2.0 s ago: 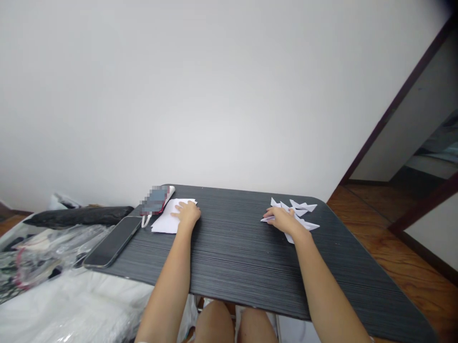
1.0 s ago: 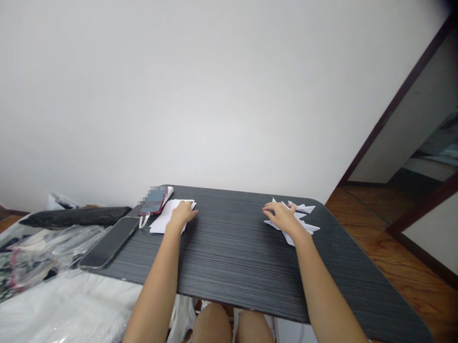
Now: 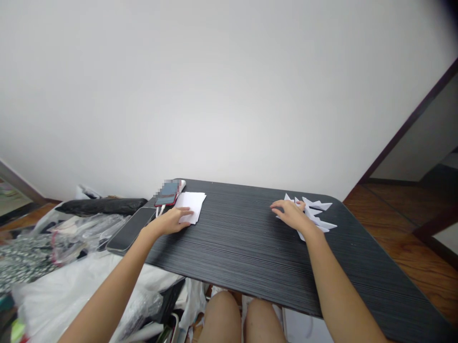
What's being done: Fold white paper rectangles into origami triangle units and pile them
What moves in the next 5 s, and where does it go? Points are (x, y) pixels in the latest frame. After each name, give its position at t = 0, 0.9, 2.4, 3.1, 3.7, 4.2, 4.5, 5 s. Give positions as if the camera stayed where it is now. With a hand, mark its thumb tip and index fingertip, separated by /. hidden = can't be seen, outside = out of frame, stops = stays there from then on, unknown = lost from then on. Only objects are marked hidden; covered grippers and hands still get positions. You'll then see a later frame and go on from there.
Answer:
white paper sheet: (188, 207) (191, 207) (198, 194) (251, 185) (242, 192) (250, 195) (250, 204) (251, 209)
left hand: (190, 224)/(195, 213) (201, 224)/(208, 217) (187, 190)/(189, 190) (237, 181)/(238, 184) (237, 185)/(238, 185) (242, 188)/(244, 190) (247, 192)/(248, 195) (251, 195)/(251, 192)
right hand: (275, 208)/(270, 208) (207, 217)/(207, 215) (202, 214)/(199, 212) (264, 192)/(261, 183) (252, 206)/(243, 188) (268, 196)/(261, 178) (264, 192)/(262, 184) (261, 195)/(262, 195)

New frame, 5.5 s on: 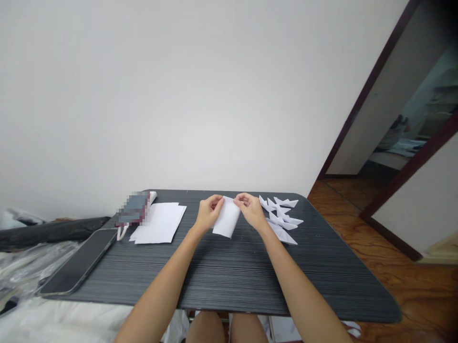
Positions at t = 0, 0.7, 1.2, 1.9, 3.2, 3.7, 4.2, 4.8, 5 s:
white paper sheet: (227, 217) (227, 214) (221, 210) (215, 207) (222, 213) (227, 203) (230, 206) stops
left hand: (224, 201)/(226, 202) (220, 199)/(222, 201) (215, 196)/(217, 197) (207, 192)/(209, 194) (199, 191)/(200, 194) (219, 198)/(221, 199) (219, 195)/(224, 201) (223, 198)/(227, 207) (223, 199)/(226, 208)
right hand: (235, 201)/(236, 202) (234, 201)/(234, 204) (227, 209)/(227, 213) (220, 216)/(221, 221) (239, 204)/(236, 209) (238, 197)/(234, 191) (236, 203)/(231, 201) (237, 208)/(234, 208) (238, 209)/(235, 209)

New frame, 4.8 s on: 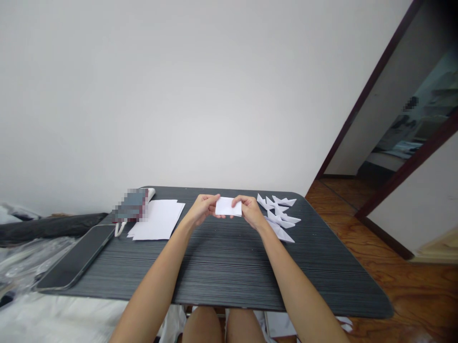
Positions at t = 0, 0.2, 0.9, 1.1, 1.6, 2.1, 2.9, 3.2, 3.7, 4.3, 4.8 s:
white paper sheet: (228, 207) (228, 207) (227, 200) (230, 205) (229, 207) (229, 208) (231, 213) (227, 212) (211, 201) (229, 200) (230, 205)
left hand: (221, 195)/(225, 205) (221, 197)/(225, 205) (221, 199)/(222, 203) (223, 202)/(223, 205) (224, 200)/(225, 202) (225, 202)/(226, 204) (227, 204)/(223, 212) (222, 202)/(221, 211) (204, 189)/(203, 201) (221, 196)/(225, 189) (222, 201)/(225, 200)
right hand: (235, 206)/(232, 206) (236, 207)/(233, 207) (242, 197)/(235, 191) (234, 197)/(230, 195) (234, 198)/(229, 196) (234, 199)/(232, 197) (231, 199)/(229, 201) (227, 204)/(224, 209) (228, 203)/(229, 211) (234, 195)/(230, 204) (236, 195)/(232, 198)

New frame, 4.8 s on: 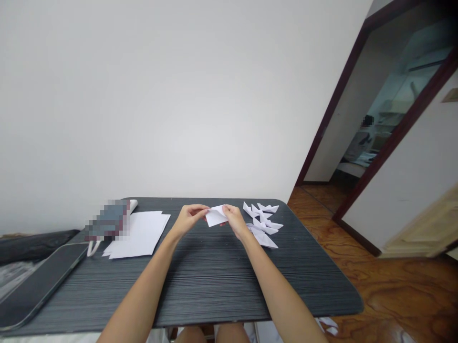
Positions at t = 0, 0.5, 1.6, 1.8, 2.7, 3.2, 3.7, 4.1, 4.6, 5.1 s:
left hand: (208, 211)/(211, 210) (210, 212)/(212, 209) (209, 212)/(214, 210) (209, 215)/(216, 211) (208, 207)/(210, 217) (208, 211)/(211, 217) (212, 217)/(212, 224) (211, 217)/(213, 222) (209, 211)/(214, 209) (208, 210)/(210, 209)
right hand: (222, 205)/(218, 208) (218, 210)/(218, 210) (220, 215)/(218, 209) (222, 210)/(218, 211) (219, 216)/(212, 211) (219, 217)/(216, 218) (219, 215)/(212, 215) (216, 216)/(212, 220) (218, 210)/(216, 210) (214, 213)/(216, 212)

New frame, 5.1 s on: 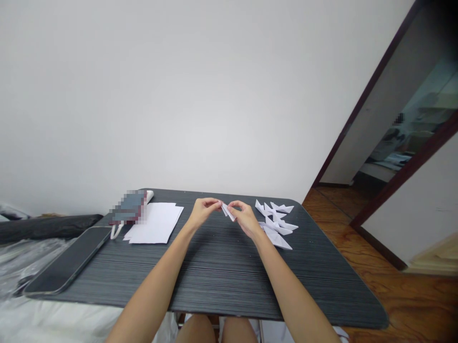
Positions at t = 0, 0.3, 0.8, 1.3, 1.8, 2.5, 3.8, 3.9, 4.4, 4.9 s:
white paper sheet: (228, 212) (226, 215) (225, 220) (226, 222) (225, 220) stops
left hand: (222, 204)/(223, 204) (223, 205)/(222, 207) (227, 228)/(229, 217) (225, 231)/(226, 223) (225, 226)/(226, 224) (223, 222)/(225, 223) (222, 220)/(221, 214) (219, 218)/(221, 214) (221, 217)/(220, 212) (217, 218)/(217, 214)
right hand: (228, 208)/(229, 207) (226, 210)/(229, 212) (228, 216)/(227, 216) (230, 221)/(226, 220) (225, 226)/(222, 223) (227, 219)/(225, 221) (232, 219)/(228, 216) (232, 219)/(228, 215) (232, 219)/(227, 214) (231, 222)/(231, 220)

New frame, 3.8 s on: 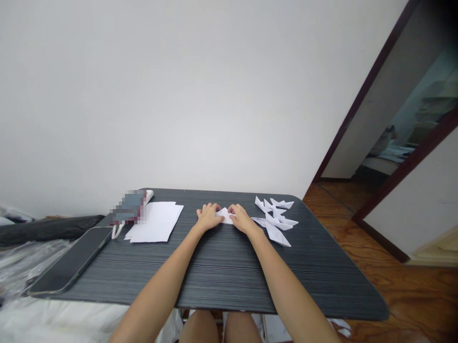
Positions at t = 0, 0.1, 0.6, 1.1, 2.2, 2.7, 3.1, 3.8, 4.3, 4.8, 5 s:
white paper sheet: (225, 216) (226, 216) (225, 217) (224, 216) (223, 216) (221, 214) (225, 215) (222, 216) (223, 214) (224, 203) (224, 204)
left hand: (222, 217)/(221, 212) (219, 216)/(221, 212) (220, 214)/(220, 210) (217, 216)/(217, 212) (219, 219)/(220, 220) (213, 215)/(214, 216) (214, 218)/(222, 218) (210, 218)/(213, 214) (212, 215)/(215, 213) (211, 198)/(217, 204) (215, 201)/(218, 205)
right hand: (232, 216)/(228, 213) (232, 216)/(228, 213) (232, 217)/(227, 211) (231, 219)/(231, 217) (229, 218)/(227, 220) (231, 215)/(225, 212) (232, 216)/(227, 214) (236, 221)/(228, 214) (225, 217)/(228, 213) (229, 207)/(228, 208) (230, 207)/(227, 207)

